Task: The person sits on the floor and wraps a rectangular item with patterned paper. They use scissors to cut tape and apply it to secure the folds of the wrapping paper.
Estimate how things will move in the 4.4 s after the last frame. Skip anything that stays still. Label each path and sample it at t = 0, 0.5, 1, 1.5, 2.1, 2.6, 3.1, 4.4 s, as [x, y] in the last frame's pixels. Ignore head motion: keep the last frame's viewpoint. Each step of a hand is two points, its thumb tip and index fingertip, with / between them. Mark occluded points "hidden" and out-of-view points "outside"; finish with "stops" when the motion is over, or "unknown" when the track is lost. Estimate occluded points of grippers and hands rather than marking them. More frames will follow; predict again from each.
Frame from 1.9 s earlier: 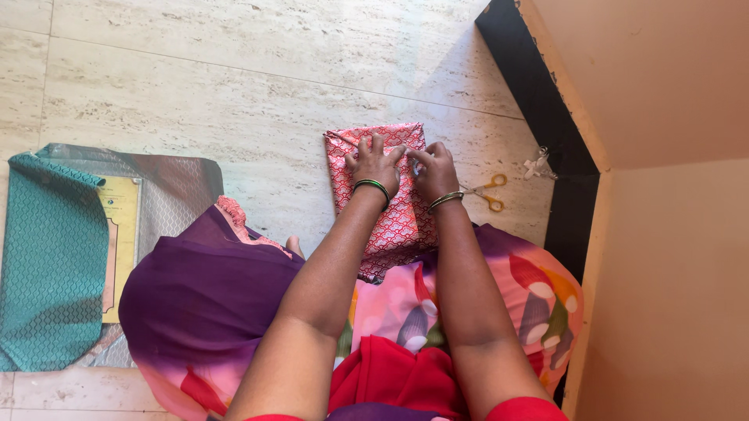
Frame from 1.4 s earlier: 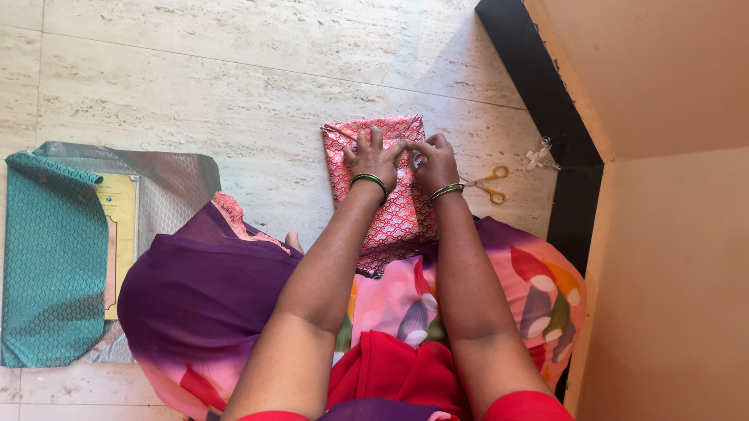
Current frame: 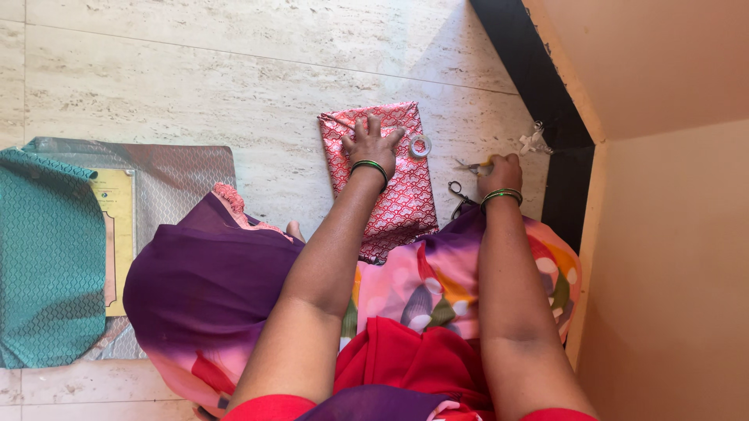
yellow-handled scissors: [479, 167] [479, 172] [471, 168] [469, 160] [467, 167] [466, 158] [463, 159] [402, 172]
right hand: [481, 179]/[490, 159] [486, 182]/[492, 162] [476, 184]/[490, 160] [481, 173]/[486, 157] [477, 178]/[479, 171] [465, 173]/[478, 173] [458, 172]/[470, 175] [399, 170]/[397, 190]

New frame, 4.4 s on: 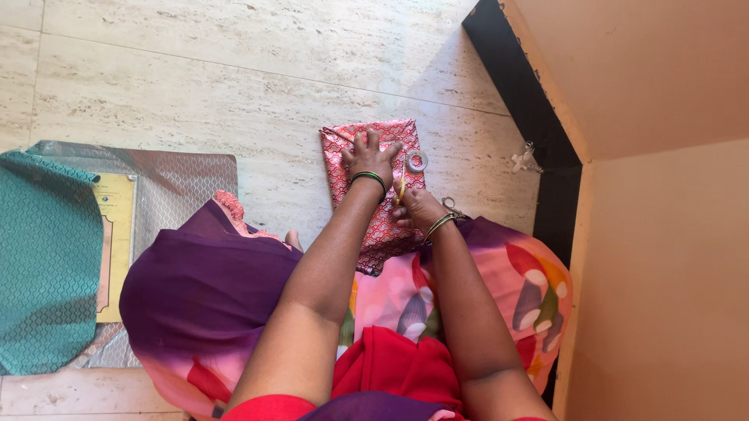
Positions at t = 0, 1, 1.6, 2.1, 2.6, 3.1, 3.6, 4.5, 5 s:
yellow-handled scissors: [401, 185] [436, 154] [432, 148] [435, 163] [433, 160] [426, 158] stops
small roll of clear tape: [417, 161] [416, 158] [400, 154] stops
left hand: [391, 171]/[400, 147] [407, 163]/[398, 145] [413, 175]/[397, 146] [403, 158]/[395, 144] [404, 157]/[393, 145] [404, 158]/[393, 146] [403, 158]/[394, 142] [401, 161]/[395, 143] [400, 164]/[398, 142]
right hand: [398, 183]/[396, 202] [429, 153]/[428, 154] [427, 147]/[416, 152] [430, 176]/[439, 161] [438, 177]/[447, 150] [429, 174]/[438, 150] [430, 175]/[438, 164] [435, 171]/[441, 159] [435, 171]/[441, 162]

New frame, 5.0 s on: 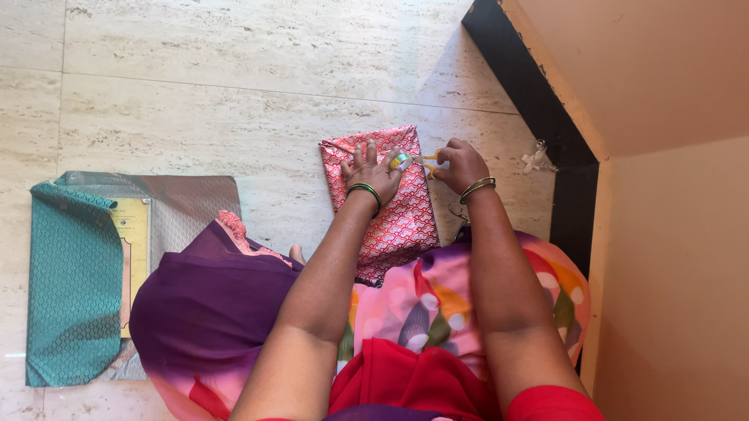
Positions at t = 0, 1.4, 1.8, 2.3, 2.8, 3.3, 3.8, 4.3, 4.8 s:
yellow-handled scissors: [426, 161] [481, 154] stops
small roll of clear tape: [400, 161] [397, 166] [424, 173] hidden hidden hidden hidden hidden [423, 185]
left hand: [399, 170]/[396, 149] [398, 178]/[395, 150] [396, 183]/[396, 149] [390, 177]/[389, 143] [388, 178]/[387, 147] [379, 172]/[368, 138] [365, 151]/[353, 126] stops
right hand: [436, 174]/[442, 165] [417, 175]/[405, 154] [428, 172]/[419, 159] [410, 180]/[400, 155] [409, 180]/[401, 152] [413, 178]/[398, 151] [420, 175]/[408, 152] [422, 185]/[398, 160] [423, 182]/[417, 172]

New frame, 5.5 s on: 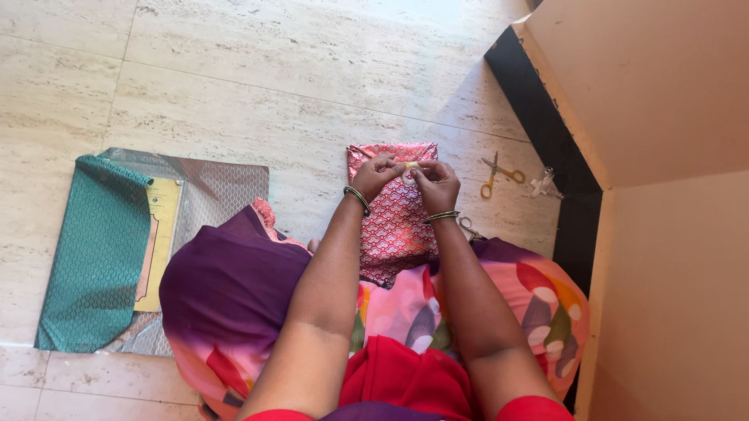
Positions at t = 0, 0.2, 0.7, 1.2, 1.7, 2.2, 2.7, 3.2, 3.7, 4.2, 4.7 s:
small roll of clear tape: [411, 173] [400, 168] [401, 163] [414, 155] [446, 149] [422, 208] [434, 219] [421, 223] [421, 224] [420, 226] [413, 227]
left hand: [401, 169]/[401, 168] [401, 174]/[400, 171] [399, 166]/[401, 162] [388, 145]/[391, 140] [385, 140]/[384, 126] [401, 210]/[407, 194] [419, 221]/[428, 207] [410, 213]/[419, 202] [422, 232]/[429, 201] [428, 234]/[423, 211] [424, 229]/[415, 212]
right hand: [413, 170]/[419, 164] [406, 170]/[411, 164] [406, 172]/[409, 159] [420, 164]/[425, 153] [454, 159]/[458, 147] [435, 220]/[439, 204] [446, 230]/[454, 220] [438, 230]/[441, 224] [436, 225]/[439, 221] [436, 221]/[438, 217] [435, 218]/[435, 218]

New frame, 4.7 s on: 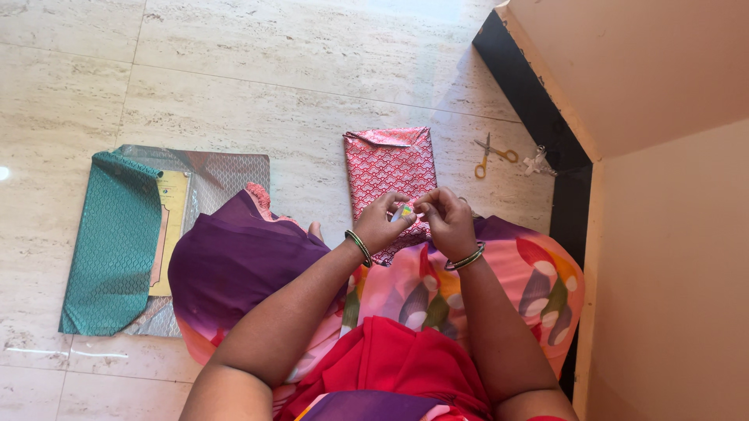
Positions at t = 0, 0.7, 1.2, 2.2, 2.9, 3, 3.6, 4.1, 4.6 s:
small roll of clear tape: [403, 215] hidden hidden [369, 171] hidden hidden hidden hidden [373, 173]
left hand: [413, 217]/[406, 203] [405, 206]/[404, 203] [386, 185]/[385, 189] [375, 164]/[367, 155] [375, 173]/[368, 147] [375, 173]/[369, 147] [372, 172]/[371, 159] [371, 172]/[371, 162] [374, 178]/[367, 154]
right hand: [423, 205]/[422, 205] [411, 201]/[410, 194] [390, 179]/[391, 176] [383, 155]/[379, 153] [376, 149]/[375, 148] [374, 151]/[380, 144] [375, 154]/[384, 150] [374, 150]/[383, 149] [379, 168]/[371, 154]

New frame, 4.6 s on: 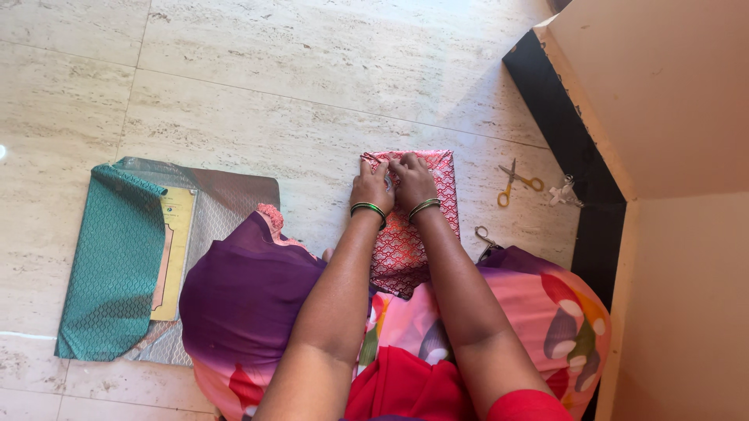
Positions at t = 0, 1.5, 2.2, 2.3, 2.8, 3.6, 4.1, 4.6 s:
left hand: [391, 188]/[385, 161] [382, 179]/[373, 177] [382, 183]/[377, 175] [382, 181]/[374, 178] [386, 189]/[388, 171] [383, 189]/[384, 182] stops
right hand: [397, 178]/[390, 163] [398, 190]/[391, 162] [397, 188]/[389, 162] [397, 188]/[390, 163] [394, 195]/[390, 161] [409, 189]/[398, 154] [499, 198]/[508, 191] [503, 192]/[512, 189]

